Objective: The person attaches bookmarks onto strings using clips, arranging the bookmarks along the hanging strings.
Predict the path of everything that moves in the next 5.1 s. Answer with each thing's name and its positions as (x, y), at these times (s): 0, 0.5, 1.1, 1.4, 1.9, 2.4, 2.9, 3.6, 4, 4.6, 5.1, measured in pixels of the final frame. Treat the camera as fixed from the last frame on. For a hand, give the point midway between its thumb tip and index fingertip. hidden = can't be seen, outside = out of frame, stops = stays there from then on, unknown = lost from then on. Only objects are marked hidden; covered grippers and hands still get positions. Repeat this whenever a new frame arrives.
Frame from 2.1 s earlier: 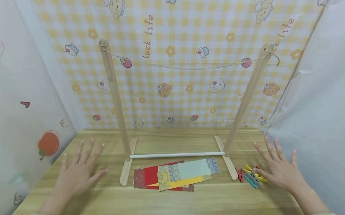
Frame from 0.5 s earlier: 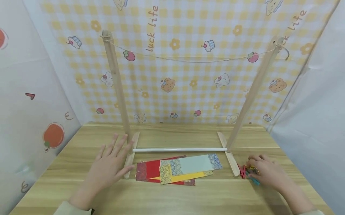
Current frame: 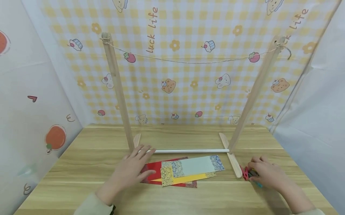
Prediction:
pale green bookmark with blue patterned ends: (198, 166) (198, 166) (198, 166) (198, 166) (201, 168) (201, 170) (200, 174) (198, 173) (193, 167) (180, 159) (174, 151)
light blue clip: (256, 180) hidden hidden hidden hidden (251, 167) (253, 165) (252, 162) (248, 160) (237, 155) (228, 149)
left hand: (153, 161) (168, 163) (179, 170) (180, 170) (181, 170) (182, 170) (180, 174) (180, 175) (174, 171) (161, 167) (153, 162)
right hand: (248, 180) (249, 180) (249, 177) (248, 176) (248, 175) (247, 170) (250, 167) (248, 163) (244, 162) (233, 157) (224, 150)

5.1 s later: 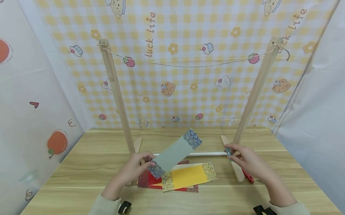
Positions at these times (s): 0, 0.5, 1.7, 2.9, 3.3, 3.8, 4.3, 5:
pale green bookmark with blue patterned ends: (174, 154) (166, 149) (144, 129) (126, 105) (123, 99) (123, 96) (126, 96) (126, 95)
light blue clip: (229, 152) (214, 148) (183, 121) (156, 86) (147, 77) (142, 64) (139, 55) (130, 54)
left hand: (154, 166) (145, 162) (124, 149) (111, 130) (110, 126) (112, 122) (115, 122) (116, 120)
right hand: (225, 153) (210, 148) (180, 119) (152, 81) (144, 72) (141, 57) (137, 46) (127, 44)

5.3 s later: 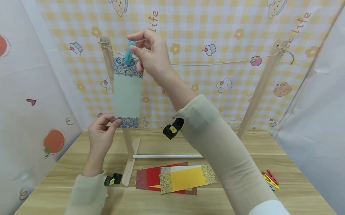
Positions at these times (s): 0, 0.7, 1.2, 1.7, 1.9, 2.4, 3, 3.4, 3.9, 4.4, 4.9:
light blue clip: (129, 53) (127, 57) (122, 62) stops
left hand: (116, 119) (118, 120) (118, 125) (120, 131) (122, 134) (128, 139) (138, 147) (147, 153) (162, 160) (173, 169) (173, 175)
right hand: (126, 42) (122, 45) (126, 52) (143, 60) (152, 67) (177, 90) (208, 118) (225, 133) (245, 143) (253, 147) (253, 160)

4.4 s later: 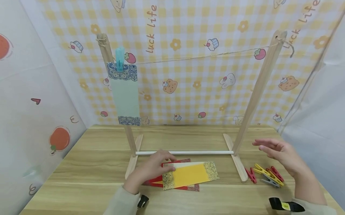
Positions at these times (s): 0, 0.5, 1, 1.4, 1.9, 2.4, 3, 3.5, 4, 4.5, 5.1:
yellow bookmark with patterned ends: (190, 176) (190, 176) (191, 176) (190, 175) (191, 175) (190, 177) (189, 182) (188, 184) (187, 181) (183, 171) (179, 162)
yellow clip: (260, 170) (260, 170) (260, 170) (259, 171) (260, 171) (265, 167) (262, 162) (262, 158) (260, 155) (256, 154) (249, 154)
left hand: (174, 167) (175, 173) (174, 179) (173, 180) (172, 181) (172, 181) (168, 186) (168, 186) (166, 183) (162, 176) (157, 169)
right hand: (257, 144) (257, 157) (256, 166) (257, 173) (260, 173) (262, 165) (257, 157) (257, 153) (254, 150) (251, 149) (243, 149)

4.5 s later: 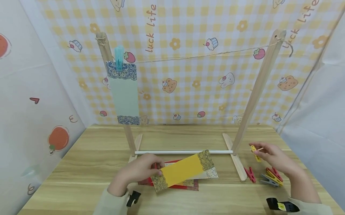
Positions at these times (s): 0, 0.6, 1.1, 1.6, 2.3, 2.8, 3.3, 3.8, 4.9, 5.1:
yellow bookmark with patterned ends: (182, 171) (179, 161) (171, 151) (169, 140) (158, 128) (150, 121) (144, 112) (144, 105) (145, 98) (145, 98)
yellow clip: (256, 153) (248, 154) (241, 153) (226, 155) (203, 139) (192, 121) (183, 104) (173, 89) (150, 60) (148, 57)
left hand: (162, 175) (157, 169) (149, 162) (147, 155) (137, 146) (130, 141) (128, 135) (130, 129) (133, 124) (135, 124)
right hand: (250, 148) (242, 148) (236, 149) (222, 152) (200, 136) (189, 119) (180, 101) (171, 86) (148, 53) (146, 48)

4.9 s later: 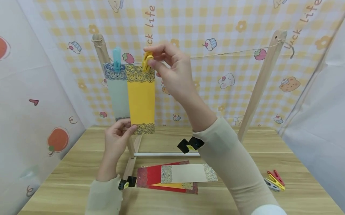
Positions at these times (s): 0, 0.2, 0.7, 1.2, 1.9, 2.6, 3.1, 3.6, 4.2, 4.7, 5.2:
yellow clip: (147, 62) (144, 59) (143, 56) (142, 60) (142, 63) (142, 67) stops
left hand: (132, 126) (133, 126) (134, 126) (135, 126) (135, 125) (135, 127) (136, 133) (137, 137) (149, 147) (157, 154) (164, 160)
right hand: (144, 55) (142, 50) (139, 47) (138, 52) (137, 54) (140, 54) (149, 59) (164, 83) (189, 121) (225, 136) (248, 151)

